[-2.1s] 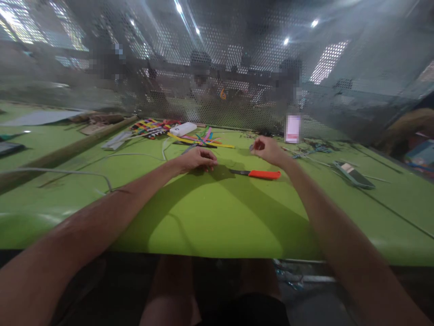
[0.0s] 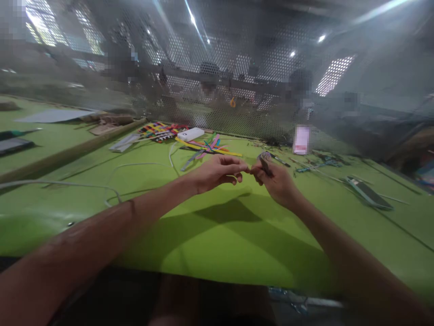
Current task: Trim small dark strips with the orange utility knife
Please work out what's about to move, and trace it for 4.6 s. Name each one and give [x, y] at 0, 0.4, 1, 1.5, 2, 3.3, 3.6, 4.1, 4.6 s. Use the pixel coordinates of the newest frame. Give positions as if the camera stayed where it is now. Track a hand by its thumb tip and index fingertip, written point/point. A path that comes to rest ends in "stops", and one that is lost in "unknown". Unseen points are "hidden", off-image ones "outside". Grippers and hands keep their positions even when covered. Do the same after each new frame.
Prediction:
orange utility knife: [267, 168] [269, 183] [263, 189] [261, 188] stops
small dark strip: [250, 171] [254, 178] [258, 180] stops
left hand: [248, 167]/[245, 169] [256, 173]/[249, 173] [261, 177]/[253, 175] [264, 178]/[254, 177] [263, 178]/[253, 177] [264, 179]/[252, 178] [262, 181]/[250, 174] stops
right hand: [253, 167]/[255, 176] [256, 184]/[267, 190] [251, 185]/[257, 193] [248, 182]/[254, 192] [247, 182]/[254, 191] [247, 181]/[255, 191] [248, 179]/[258, 191] stops

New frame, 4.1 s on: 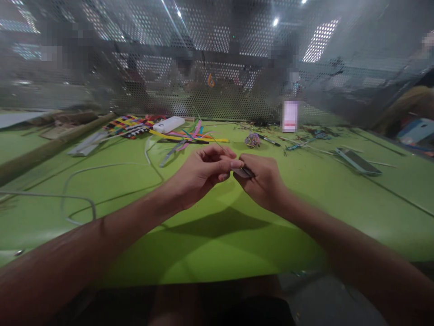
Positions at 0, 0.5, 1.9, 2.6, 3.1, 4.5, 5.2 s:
right hand: [233, 167]/[247, 177] [235, 167]/[249, 177] [234, 166]/[249, 177] [234, 167]/[247, 178] [234, 167]/[247, 178] [232, 168]/[238, 179] [229, 168]/[233, 179]

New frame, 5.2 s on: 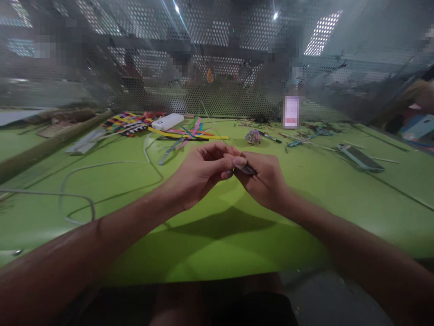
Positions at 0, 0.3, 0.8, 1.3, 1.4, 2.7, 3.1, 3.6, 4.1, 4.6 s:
orange utility knife: [248, 169] [248, 169] [247, 170] [247, 169] [247, 168] [247, 168] [262, 157] [264, 155] [258, 158] [256, 175]
small dark strip: [243, 166] [243, 166] [244, 166] [244, 164] [244, 163] [242, 163] [240, 156] [237, 151] [236, 151] [235, 160]
left hand: [248, 160]/[234, 157] [249, 161]/[235, 157] [252, 167]/[236, 159] [251, 166]/[237, 157] [248, 165]/[235, 157] [246, 161]/[231, 155] [243, 152]/[229, 150] [239, 150]/[230, 154] [237, 151]/[236, 155] [241, 162]/[234, 166]
right hand: [229, 165]/[234, 177] [229, 165]/[234, 177] [230, 165]/[236, 176] [228, 164]/[235, 175] [227, 165]/[236, 176] [232, 165]/[244, 177] [239, 161]/[251, 170] [241, 155]/[242, 155] [245, 151]/[243, 151] [242, 161]/[233, 163]

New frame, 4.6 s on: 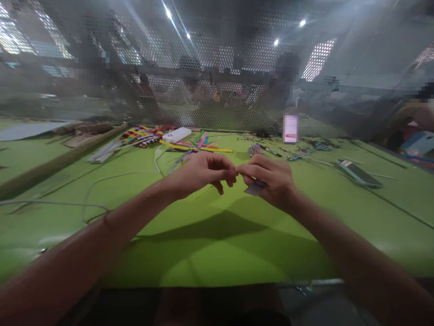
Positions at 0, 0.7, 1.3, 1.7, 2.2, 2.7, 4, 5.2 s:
small dark strip: [237, 173] [239, 177] [246, 183] stops
left hand: [242, 176]/[236, 178] [241, 179]/[238, 179] [247, 186]/[240, 188] [245, 188]/[240, 188] [244, 186]/[240, 186] [243, 189]/[239, 187] stops
right hand: [243, 174]/[235, 176] [243, 178]/[243, 183] [234, 193]/[243, 200] [232, 193]/[241, 201] [235, 192]/[248, 199] stops

